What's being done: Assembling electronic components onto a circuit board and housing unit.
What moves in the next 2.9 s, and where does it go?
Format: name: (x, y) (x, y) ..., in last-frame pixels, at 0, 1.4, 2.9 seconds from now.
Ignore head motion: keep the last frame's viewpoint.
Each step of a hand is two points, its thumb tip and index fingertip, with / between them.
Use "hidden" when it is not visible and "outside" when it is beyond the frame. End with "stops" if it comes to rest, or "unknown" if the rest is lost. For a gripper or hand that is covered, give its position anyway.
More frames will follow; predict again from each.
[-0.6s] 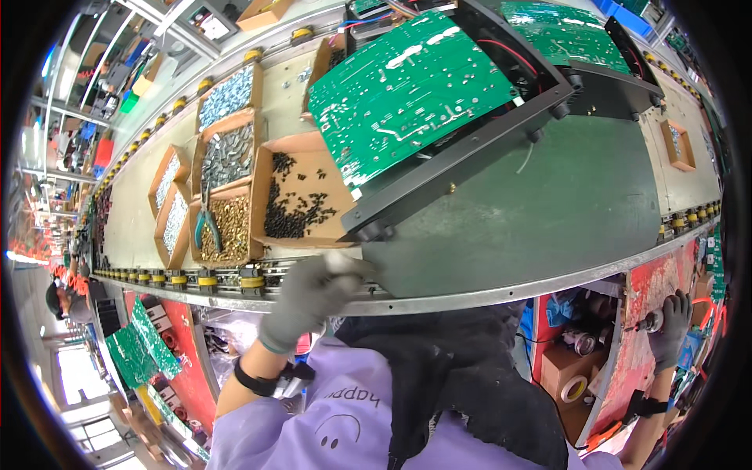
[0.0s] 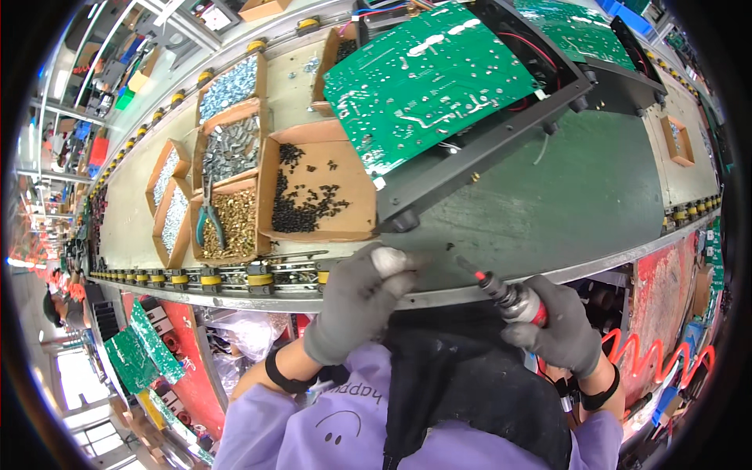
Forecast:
red and silver power screwdriver: (519, 303) (465, 296) (622, 198)
left hand: (413, 274)/(423, 259) (371, 274)/(385, 251) (372, 117)/(398, 116)
right hand: (502, 338)/(519, 295) (454, 340)/(470, 286) (601, 234)/(624, 189)

